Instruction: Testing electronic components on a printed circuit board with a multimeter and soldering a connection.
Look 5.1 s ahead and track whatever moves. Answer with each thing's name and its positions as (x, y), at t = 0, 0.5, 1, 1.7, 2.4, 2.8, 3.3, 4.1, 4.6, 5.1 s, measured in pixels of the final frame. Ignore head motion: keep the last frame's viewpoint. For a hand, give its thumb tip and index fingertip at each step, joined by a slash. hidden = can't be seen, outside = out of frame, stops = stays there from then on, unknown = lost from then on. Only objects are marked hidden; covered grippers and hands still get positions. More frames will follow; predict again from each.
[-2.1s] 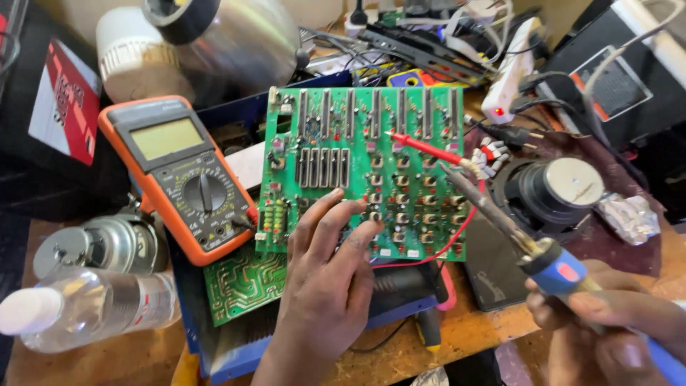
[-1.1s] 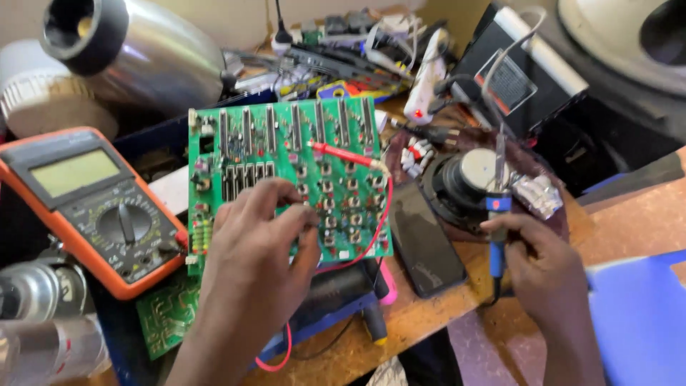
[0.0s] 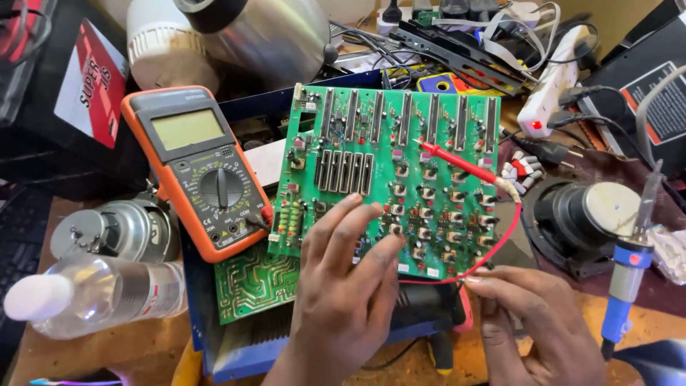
red multimeter probe: (463, 164) (463, 164) (463, 164) (463, 164) (463, 164) (463, 164) (463, 164) (463, 164) (462, 165) (500, 273)
left hand: (395, 258)/(399, 243) (397, 252)/(406, 237) (401, 247)/(407, 234) (402, 255)/(413, 234) (402, 258)/(421, 235) (399, 259)/(415, 235) (402, 258)/(415, 239) (400, 258)/(414, 240) (390, 272)/(402, 245) (377, 272)/(396, 247)
right hand: (485, 291)/(473, 282) (457, 286)/(458, 280) (456, 280)/(454, 279) (458, 286)/(455, 278) (457, 283)/(457, 280) (459, 284)/(456, 279) (458, 279)/(456, 279) (465, 293)/(458, 283) (488, 190)/(482, 150) (559, 323)/(499, 280)

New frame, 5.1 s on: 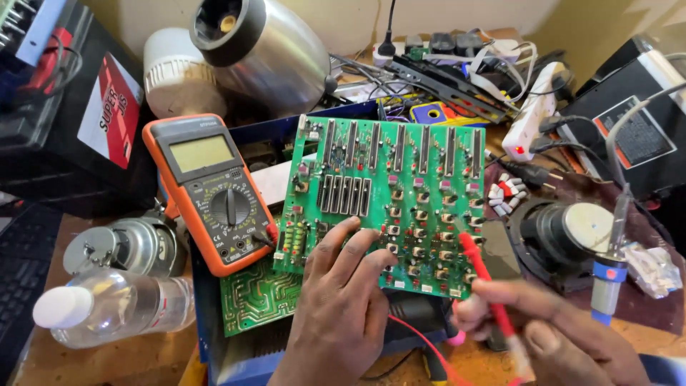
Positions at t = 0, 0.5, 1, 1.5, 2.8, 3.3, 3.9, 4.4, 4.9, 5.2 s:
red multimeter probe: (487, 285) (441, 314) (418, 308) (414, 303) (413, 302) (415, 296) (417, 299) (412, 300) (412, 300) (428, 329)
left hand: (375, 284)/(393, 262) (372, 276)/(394, 256) (368, 276)/(393, 256) (369, 270)/(394, 251) (368, 269)/(395, 254) (372, 268)/(395, 255) (376, 266)/(398, 252) (383, 260)/(401, 246) (385, 262)/(405, 243) (378, 258)/(405, 244)
right hand: (534, 328)/(484, 291) (448, 339)/(451, 330) (418, 338)/(406, 305) (408, 337)/(394, 305) (412, 325)/(394, 309) (416, 316)/(397, 297) (414, 328)/(399, 297) (406, 328)/(392, 302) (407, 336)/(391, 306) (412, 363)/(421, 360)

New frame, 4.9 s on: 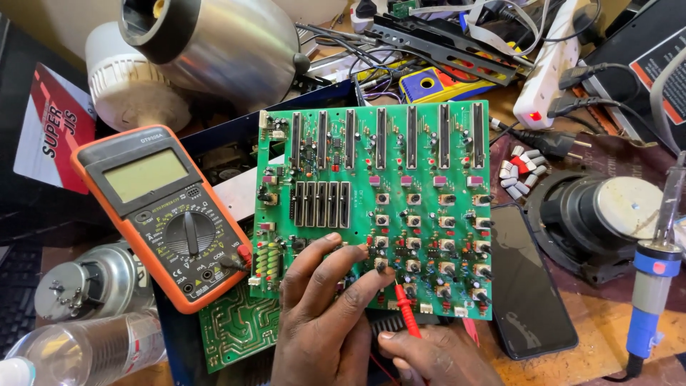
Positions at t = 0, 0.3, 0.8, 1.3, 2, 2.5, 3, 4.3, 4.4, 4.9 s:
red multimeter probe: (411, 320) (435, 338) (477, 326) (458, 303) (446, 300) (447, 301) (446, 299) (452, 302) stops
right hand: (403, 370)/(383, 337) (418, 383)/(428, 378) (485, 346)/(469, 319) (454, 308)/(447, 291) (445, 308)/(436, 291) (444, 310)/(437, 288) (446, 306)/(438, 289) (448, 310)/(439, 291) stops

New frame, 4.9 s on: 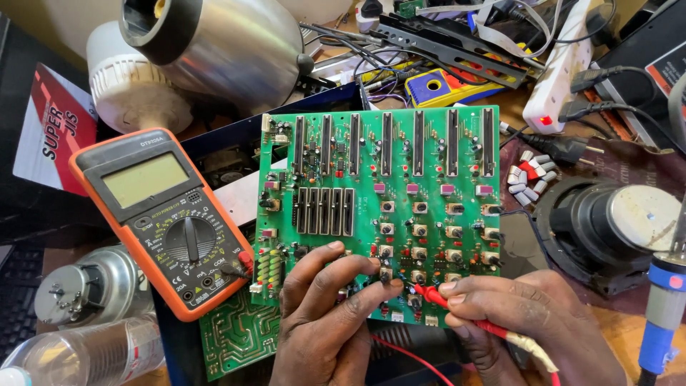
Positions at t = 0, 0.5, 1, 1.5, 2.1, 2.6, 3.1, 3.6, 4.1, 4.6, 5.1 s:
large green mixer circuit board: (378, 211) (378, 211) (378, 211) (378, 211) (378, 211) (378, 211) (376, 207) (365, 184) (369, 178) (369, 175) (373, 174)
red multimeter probe: (463, 313) (464, 313) (464, 313) (467, 315) (468, 315) (469, 314) (472, 304) (463, 267) (461, 261) stops
left hand: (364, 299)/(395, 277) (367, 300)/(395, 278) (368, 301)/(393, 276) (368, 302)/(389, 277) (367, 301)/(389, 279) (369, 300)/(391, 278) (372, 307)/(395, 279) (367, 283)/(388, 257) (369, 272)/(384, 252) (359, 262)/(386, 245) (364, 260)/(393, 243)
right hand: (459, 322)/(450, 305) (459, 320)/(450, 304) (458, 320)/(450, 303) (462, 322)/(453, 308) (459, 321)/(451, 307) (463, 315)/(452, 306) (464, 308)/(458, 297) (446, 264)/(446, 255) (450, 253)/(452, 247) (452, 254)/(448, 250) (454, 266)/(449, 255)

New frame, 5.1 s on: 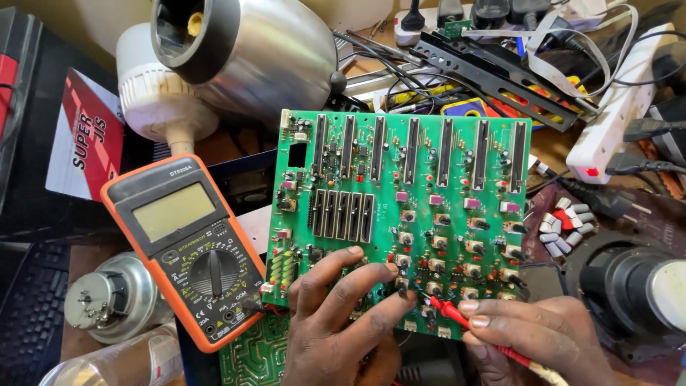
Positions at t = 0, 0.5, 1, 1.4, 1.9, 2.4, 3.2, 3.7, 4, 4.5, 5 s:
large green mixer circuit board: (399, 221) (398, 223) (396, 223) (398, 222) (398, 221) (398, 223) (396, 227) (396, 236) (275, 196) (352, 296) (376, 318)
red multimeter probe: (482, 332) (480, 333) (480, 333) (481, 332) (482, 331) (482, 332) (612, 298) (597, 286) (663, 368) outside outside
white spool of solder wire: hidden hidden hidden hidden hidden hidden hidden hidden (496, 305) (496, 305) (523, 280)
left hand: (383, 316)/(413, 300) (381, 315)/(411, 302) (378, 315)/(411, 301) (377, 319)/(412, 302) (380, 318)/(411, 302) (383, 321)/(414, 302) (394, 343)/(405, 315) (383, 359)/(420, 321) outside/(169, 370) (243, 305)/(251, 273) (275, 329)/(257, 276)
right hand: (476, 337)/(473, 326) (476, 338)/(471, 325) (475, 338)/(471, 325) (480, 338)/(469, 328) (484, 339)/(473, 327) (484, 335)/(474, 328) (629, 311)/(612, 290) (560, 287)/(550, 251) outside/(581, 365) (514, 304)/(505, 259) (517, 277)/(548, 216)

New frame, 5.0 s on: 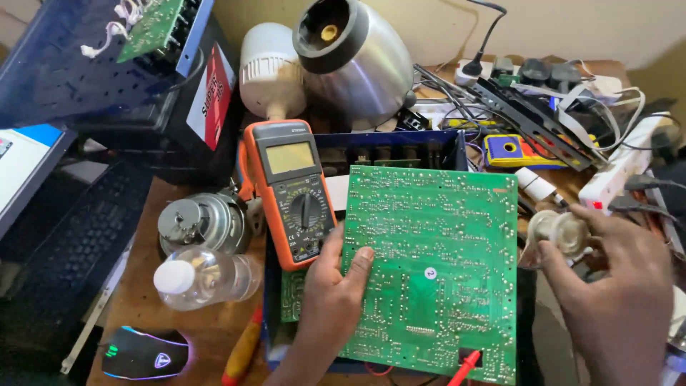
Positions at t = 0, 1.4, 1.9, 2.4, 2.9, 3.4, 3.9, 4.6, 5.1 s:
blue-handled soldering iron: hidden hidden (670, 352) (596, 313) (531, 278) (563, 302) (544, 318) (473, 307) (479, 295)
large green mixer circuit board: (429, 268) (434, 265) (434, 265) (434, 265) (434, 265) (445, 272) (444, 272) (416, 263) (421, 265)
white spool of solder wire: (555, 238) (338, 303) (333, 309) (319, 303) (327, 294) (313, 300) (317, 289) (318, 285) (319, 283)
left hand: (367, 248)/(344, 219) (342, 287)/(354, 277) (331, 282)/(346, 268) (345, 289)/(336, 282) (349, 277)/(337, 292) (334, 273)/(327, 286) (336, 263)/(327, 277) (334, 264)/(325, 276) (344, 248)/(332, 265)

